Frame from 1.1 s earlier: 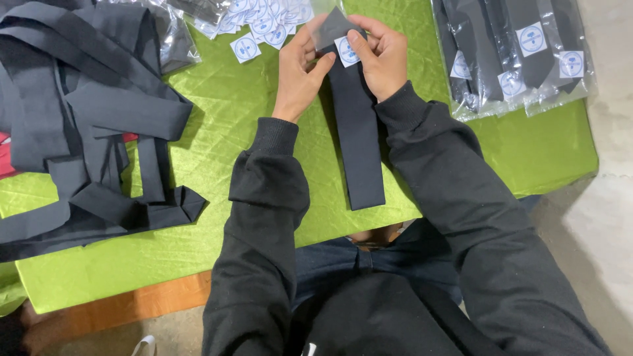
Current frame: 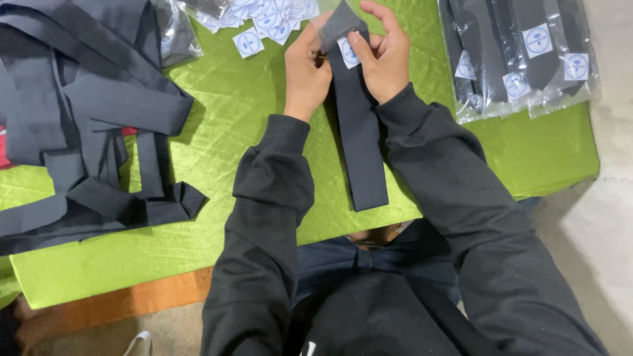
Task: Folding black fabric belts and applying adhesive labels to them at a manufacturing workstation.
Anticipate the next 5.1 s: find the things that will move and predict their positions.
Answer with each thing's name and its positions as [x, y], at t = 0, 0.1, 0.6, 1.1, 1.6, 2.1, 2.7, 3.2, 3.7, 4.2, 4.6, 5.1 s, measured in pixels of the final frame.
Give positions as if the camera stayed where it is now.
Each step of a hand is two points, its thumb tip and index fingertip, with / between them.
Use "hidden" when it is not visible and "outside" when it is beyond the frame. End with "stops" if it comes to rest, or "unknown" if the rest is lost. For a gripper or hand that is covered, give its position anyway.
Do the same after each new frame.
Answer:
folded black fabric tie: [357, 107] [357, 106] [357, 106] [354, 107] [356, 106] [348, 110] [352, 107] [348, 106] [350, 106] [349, 101] [349, 94] [345, 81]
white label with blue logo: [350, 51] [352, 50] [352, 50] [344, 53] [349, 50] [337, 59] [345, 46] [334, 41] [335, 42] [331, 35] [327, 27] [324, 12]
clear plastic sleeve: [334, 18] [334, 18] [328, 17] [326, 18] [325, 19] [317, 19] [329, 25] stops
left hand: [330, 49]/[336, 12] [334, 47]/[336, 10] [327, 31]/[335, 25] [325, 32]/[330, 13] [320, 32]/[325, 14] [312, 29]/[312, 8] [324, 29]/[310, 54] [323, 33]/[303, 16] [331, 36]/[317, 10] [328, 38]/[307, 9] [325, 39]/[292, 18] [328, 38]/[307, 12]
right hand: [350, 35]/[360, 7] [351, 34]/[358, 10] [350, 32]/[355, 15] [345, 35]/[357, 8] [348, 33]/[365, 5] [333, 52]/[346, 7] [341, 40]/[355, 7] [336, 58]/[343, 11] [341, 59]/[353, 7] [341, 60]/[358, 4] [340, 72]/[353, 6] [334, 70]/[352, 5]

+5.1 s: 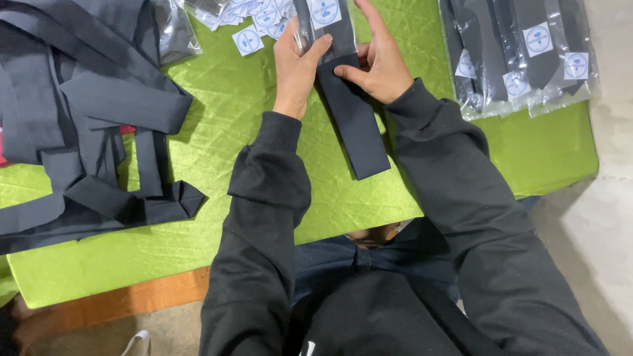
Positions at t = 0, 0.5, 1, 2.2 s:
folded black fabric tie: [345, 79] [342, 74] [338, 58] [334, 83]
clear plastic sleeve: [324, 25] [327, 27] [328, 27] [322, 46]
right hand: [334, 69]/[353, 3] [337, 87]/[343, 7] [336, 71]/[350, 6] [336, 101]/[365, 114]

